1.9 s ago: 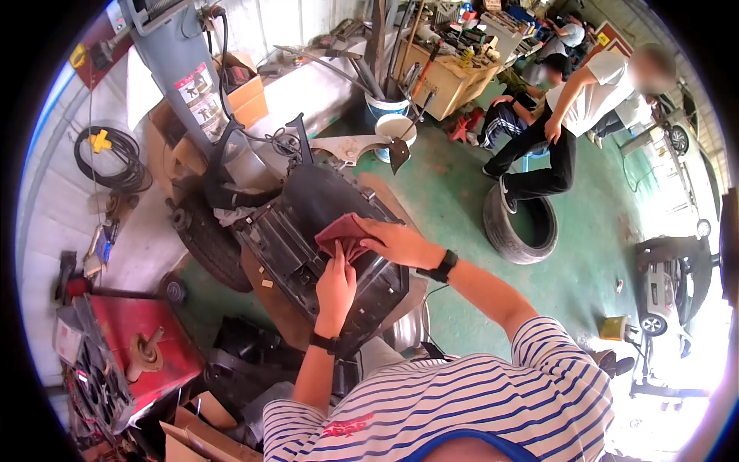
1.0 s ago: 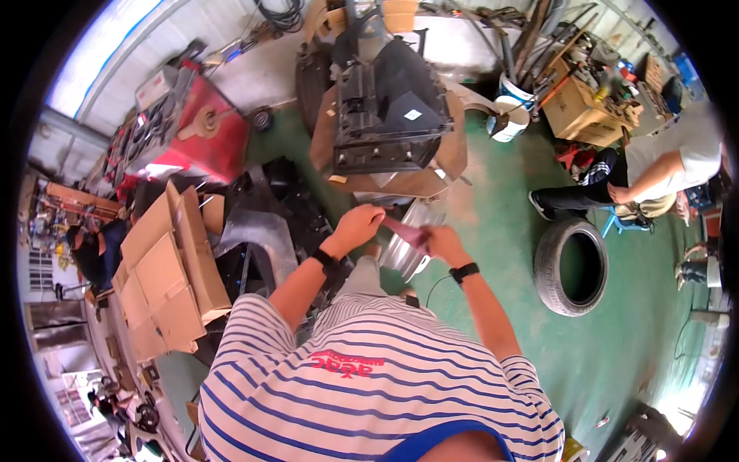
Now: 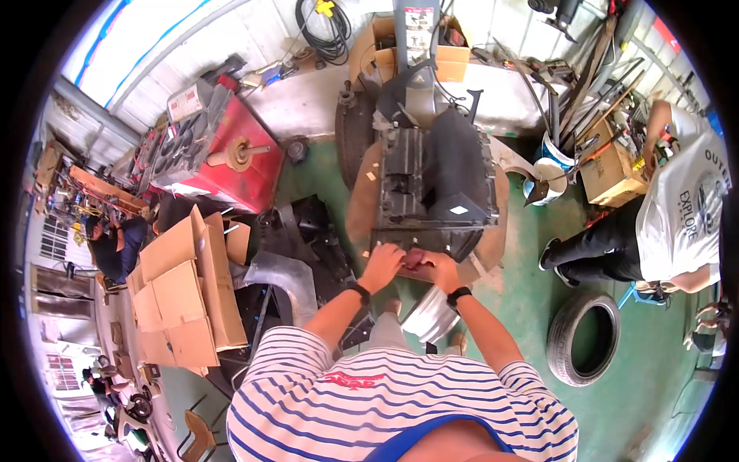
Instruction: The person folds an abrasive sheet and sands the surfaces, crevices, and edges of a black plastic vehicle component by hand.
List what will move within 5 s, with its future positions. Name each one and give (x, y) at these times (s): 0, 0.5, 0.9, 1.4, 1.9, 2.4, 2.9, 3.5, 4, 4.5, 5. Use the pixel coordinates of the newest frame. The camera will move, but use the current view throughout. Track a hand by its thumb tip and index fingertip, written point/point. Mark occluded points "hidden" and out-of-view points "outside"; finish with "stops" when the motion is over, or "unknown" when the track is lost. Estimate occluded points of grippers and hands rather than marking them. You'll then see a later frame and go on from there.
maroon abrasive sheet: (415, 259) (458, 329) (466, 344) (499, 200) (485, 187) (487, 171) (491, 194) (496, 311) (504, 277) (461, 166) (458, 156)
left hand: (401, 265)/(402, 255) (439, 332)/(446, 320) (449, 349)/(454, 342) (493, 238)/(495, 219) (490, 213)/(486, 200) (490, 195)/(487, 178) (488, 219)/(487, 203) (486, 302)/(478, 291) (480, 282)/(486, 272) (448, 181)/(445, 163) (448, 176)/(441, 158)
right hand: (427, 264)/(426, 262) (482, 328)/(470, 323) (481, 340)/(472, 336) (509, 206)/(502, 196) (490, 193)/(485, 183) (490, 167)/(485, 160) (494, 197)/(492, 190) (496, 298)/(490, 293) (520, 268)/(514, 256) (464, 182)/(465, 165) (455, 166)/(460, 157)

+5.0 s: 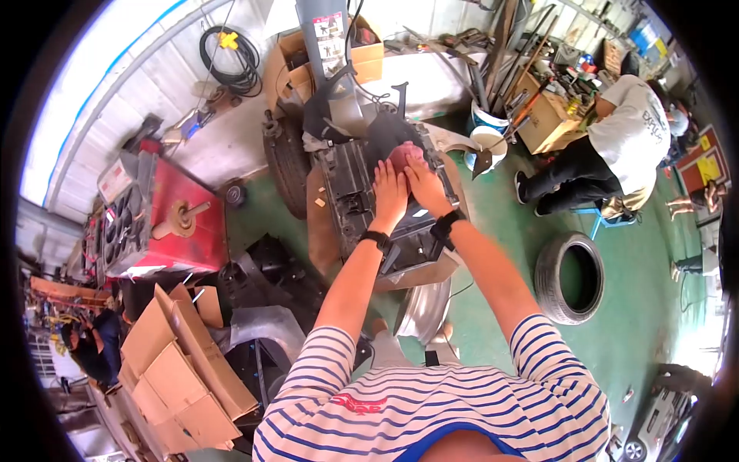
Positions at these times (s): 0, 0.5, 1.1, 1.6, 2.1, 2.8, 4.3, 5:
maroon abrasive sheet: (405, 158) (425, 304) (433, 317) (389, 187) (394, 163) (394, 162) (378, 276) (353, 221)
left hand: (401, 180)/(388, 164) (413, 274)/(423, 276) (430, 299)/(433, 308) (327, 189)/(342, 193) (400, 169)/(392, 147) (406, 193)/(394, 171) (373, 283)/(372, 276) (344, 226)/(348, 215)
right hand: (407, 170)/(408, 158) (434, 298)/(427, 284) (432, 313)/(438, 308) (454, 166)/(443, 167) (397, 156)/(415, 144) (413, 178)/(418, 164) (385, 279)/(379, 271) (364, 224)/(353, 208)

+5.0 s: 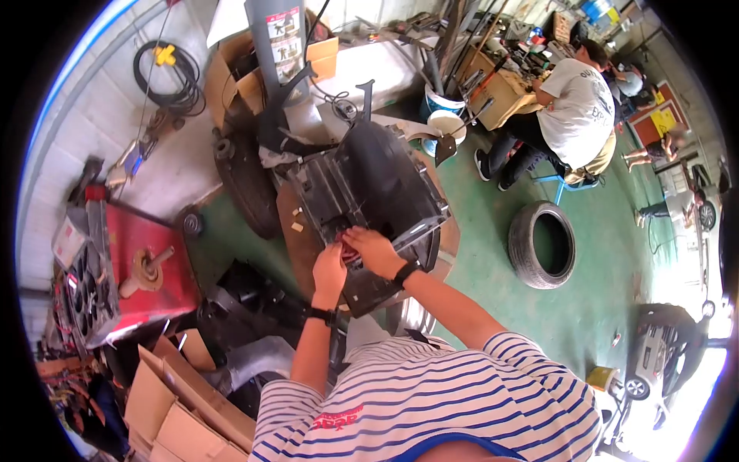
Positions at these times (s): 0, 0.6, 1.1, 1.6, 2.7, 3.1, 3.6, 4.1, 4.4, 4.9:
maroon abrasive sheet: (348, 248) (384, 290) (389, 299) (420, 304) (419, 270) (486, 334) (505, 339) (496, 313) (476, 236) (418, 215)
left hand: (339, 255)/(341, 243) (372, 296)/(374, 287) (382, 303)/(378, 297) (406, 308)/(406, 296) (405, 298)/(412, 281) (479, 344)/(483, 327) (507, 355)/(508, 341) (486, 328)/(479, 320) (470, 257)/(466, 248) (427, 230)/(414, 229)
right hand: (361, 249)/(346, 234) (400, 291)/(387, 278) (396, 297)/(394, 289) (434, 294)/(422, 288) (438, 282)/(427, 272) (490, 322)/(483, 317) (511, 327)/(503, 327) (508, 297)/(498, 298) (488, 220)/(485, 219) (444, 209)/(437, 213)

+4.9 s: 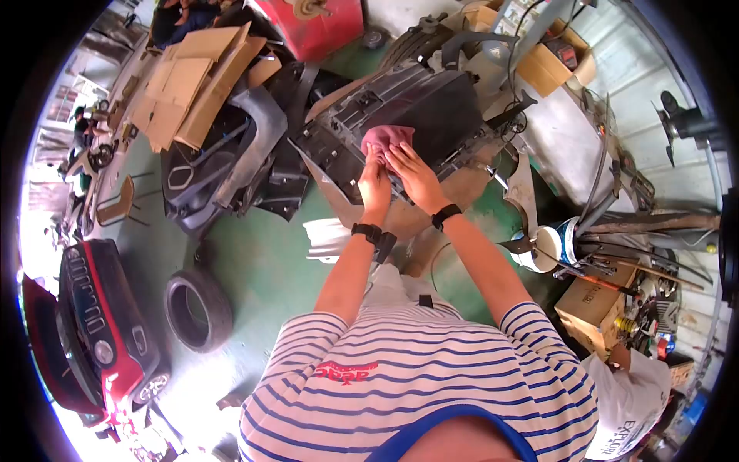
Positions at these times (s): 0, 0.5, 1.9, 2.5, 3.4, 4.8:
maroon abrasive sheet: (387, 143) (403, 186) (410, 149) (392, 219) (387, 135) (303, 217)
left hand: (379, 167)/(376, 151) (386, 201)/(391, 186) (412, 173)/(416, 153) (372, 238)/(376, 219) (375, 152)/(361, 124) (281, 205)/(285, 196)
right hand: (403, 171)/(388, 152) (424, 208)/(414, 194) (421, 146)/(421, 137) (414, 216)/(402, 208) (379, 166)/(388, 130) (324, 240)/(324, 222)

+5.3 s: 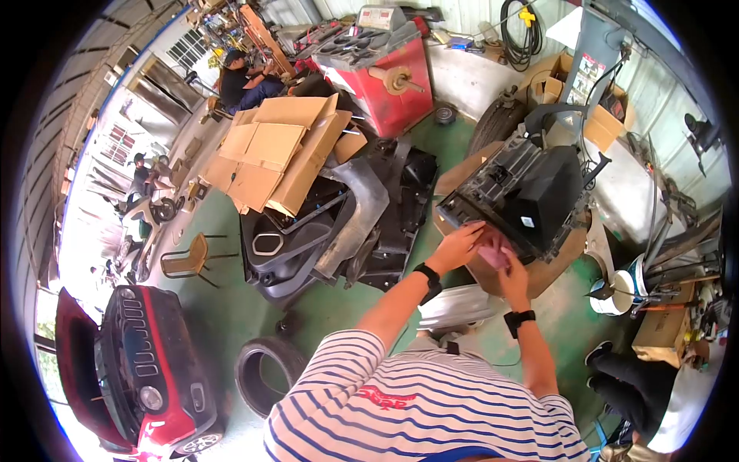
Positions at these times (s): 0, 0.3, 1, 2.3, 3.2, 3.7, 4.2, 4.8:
maroon abrasive sheet: (493, 248) (474, 247) (475, 247) (454, 221) (463, 243) (461, 241) (459, 251) (447, 248)
left hand: (479, 244)/(483, 229) (460, 248)/(471, 232) (469, 240)/(472, 234) (445, 216)/(451, 208) (453, 235)/(454, 231) (451, 230)/(452, 230) (435, 250)/(447, 241) (411, 232)/(413, 224)
right hand: (503, 267)/(504, 249) (477, 255)/(482, 236) (482, 257)/(486, 253) (461, 218)/(465, 227) (464, 247)/(473, 237) (465, 245)/(470, 234) (471, 262)/(475, 240) (487, 265)/(490, 258)

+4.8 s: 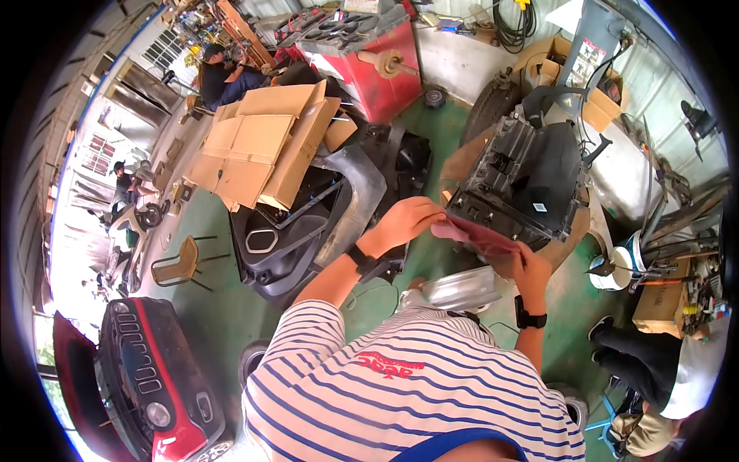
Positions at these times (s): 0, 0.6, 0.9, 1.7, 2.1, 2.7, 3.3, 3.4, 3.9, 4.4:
maroon abrasive sheet: (475, 236) (527, 239) (553, 176) (546, 161) (526, 213) (514, 265) (548, 172) (547, 180) (550, 183) (542, 177)
left hand: (439, 221)/(440, 213) (508, 196)/(507, 201) (551, 149)/(547, 141) (541, 182)/(538, 168) (511, 224)/(515, 218) (500, 272)/(520, 249) (551, 158)/(558, 139) (546, 178)/(552, 169) (551, 181)/(563, 162) (537, 194)/(546, 179)
right hand: (514, 251)/(516, 244) (566, 236)/(566, 234) (570, 167)/(588, 151) (546, 179)/(560, 175) (514, 240)/(524, 232) (520, 274)/(523, 260) (550, 170)/(569, 152) (548, 168)/(564, 157) (555, 168)/(566, 161) (545, 176)/(560, 173)

